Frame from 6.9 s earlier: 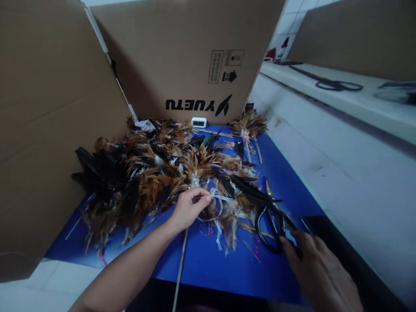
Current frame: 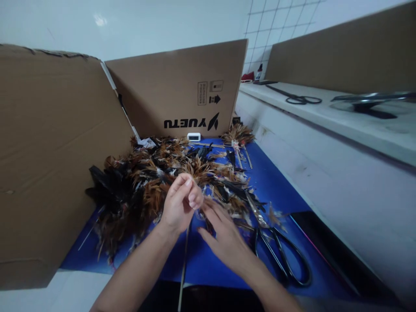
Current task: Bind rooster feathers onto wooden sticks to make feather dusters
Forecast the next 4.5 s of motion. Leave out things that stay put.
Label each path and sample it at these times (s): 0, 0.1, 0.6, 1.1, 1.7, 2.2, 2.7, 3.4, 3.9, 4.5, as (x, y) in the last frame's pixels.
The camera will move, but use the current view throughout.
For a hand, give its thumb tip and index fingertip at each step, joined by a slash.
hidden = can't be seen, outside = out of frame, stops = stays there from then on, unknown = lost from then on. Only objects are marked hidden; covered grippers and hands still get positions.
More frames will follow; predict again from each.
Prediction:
feather duster on wooden stick: (194, 182) (194, 182) (194, 182) (194, 182) (190, 193) (188, 191) (192, 184) (193, 194) (176, 181) (173, 181)
white string: (202, 208) (199, 208) (212, 196) (206, 190) (245, 191) (253, 195) (221, 201) (251, 192) stops
brown feather tuft: hidden hidden hidden hidden hidden hidden hidden hidden (201, 194) (203, 182)
left hand: (191, 180)/(190, 184) (184, 176)/(183, 180) (161, 171)/(158, 174) (158, 173)/(155, 177) (191, 203)/(189, 205) (188, 204)/(188, 210) (192, 200)/(191, 209) (193, 191)/(196, 198) (183, 177)/(182, 183) (181, 179)/(181, 184)
right hand: (207, 226)/(203, 210) (202, 218)/(196, 220) (243, 200)/(240, 210) (241, 191)/(239, 199) (283, 186)/(281, 189) (304, 184)/(302, 188) (231, 197)/(227, 196) (192, 207)/(196, 220) (212, 187)/(206, 188) (213, 183)/(211, 186)

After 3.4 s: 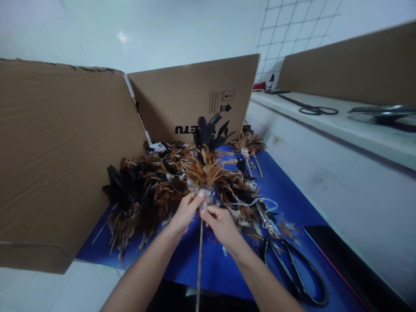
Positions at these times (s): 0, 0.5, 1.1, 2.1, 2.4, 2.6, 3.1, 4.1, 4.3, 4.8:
feather duster on wooden stick: (203, 196) (188, 183) (185, 183) (201, 193) (202, 193) (203, 193) (201, 190) (196, 190) stops
brown feather tuft: hidden (209, 198) (212, 187) (208, 186) (207, 184) (208, 184) hidden hidden hidden hidden
brown feather tuft: hidden hidden hidden hidden hidden hidden hidden (233, 188) (233, 182) (233, 178)
left hand: (202, 193)/(205, 201) (193, 180)/(191, 186) (191, 181)/(190, 187) (203, 191)/(205, 198) (204, 194)/(206, 201) (205, 195)/(206, 200) (203, 190)/(203, 199) (200, 188)/(201, 196) stops
right hand: (201, 209)/(204, 223) (220, 192)/(214, 192) (222, 188)/(219, 191) (205, 199)/(208, 201) (204, 198)/(206, 200) (203, 198)/(206, 201) (231, 198)/(228, 196) (238, 196)/(240, 199) (243, 184)/(244, 187) (245, 175)/(248, 173)

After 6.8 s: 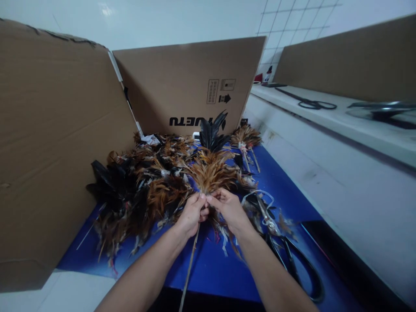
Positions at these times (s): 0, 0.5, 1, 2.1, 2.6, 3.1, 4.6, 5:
feather duster on wooden stick: (205, 195) (196, 189) (196, 190) (205, 195) (208, 197) stops
brown feather tuft: hidden (232, 211) (239, 201) (219, 190) stops
left hand: (208, 192)/(206, 201) (203, 187)/(197, 197) (203, 189)/(198, 198) (209, 193)/(208, 202) (211, 196)/(212, 204) (212, 196)/(212, 203) (211, 195)/(211, 202) (212, 198)/(215, 199)
right hand: (206, 196)/(212, 197) (238, 221)/(230, 219) (241, 204)/(243, 205) (213, 196)/(218, 195) (213, 196)/(217, 194) stops

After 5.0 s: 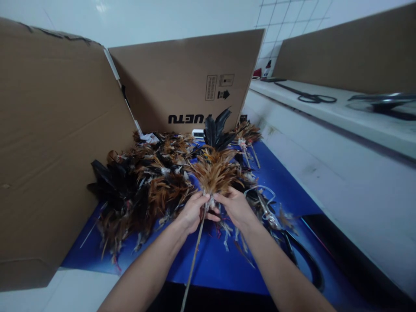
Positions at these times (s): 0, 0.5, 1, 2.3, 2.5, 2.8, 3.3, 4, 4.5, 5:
feather duster on wooden stick: (208, 195) (207, 197) (201, 191) (202, 196) stops
brown feather tuft: hidden hidden hidden (171, 185) (174, 183) (191, 177) (225, 201) (215, 187) (203, 181) (202, 182)
left hand: (213, 194)/(215, 196) (215, 197)/(213, 198) (210, 192)/(204, 196) (205, 198)/(203, 201) unknown
right hand: (214, 195)/(215, 190) (212, 196)/(215, 194) (220, 195)/(221, 191) (179, 194)/(174, 195) (174, 186)/(176, 190) (187, 172)/(190, 173) (220, 196)/(228, 200) (208, 191)/(213, 186) (199, 184)/(200, 181) (202, 185)/(199, 183)

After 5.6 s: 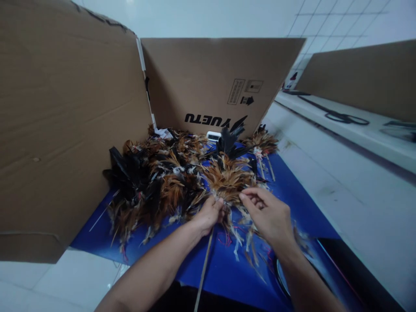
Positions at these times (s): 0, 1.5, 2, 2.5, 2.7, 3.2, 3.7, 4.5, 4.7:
feather duster on wooden stick: (218, 198) hidden (215, 199) (218, 196) (222, 196) (225, 197) (227, 200) stops
brown feather tuft: hidden (180, 187) (213, 179) (254, 200) (260, 201) (257, 199) (249, 196) (242, 193) (241, 193)
right hand: (243, 195)/(242, 193) (177, 181)/(178, 182) (214, 180)/(216, 174) (254, 203)/(254, 197) (254, 205)/(257, 199) (249, 204)/(252, 201) (241, 199)/(241, 193) (241, 202)/(239, 198) (240, 202)/(238, 199)

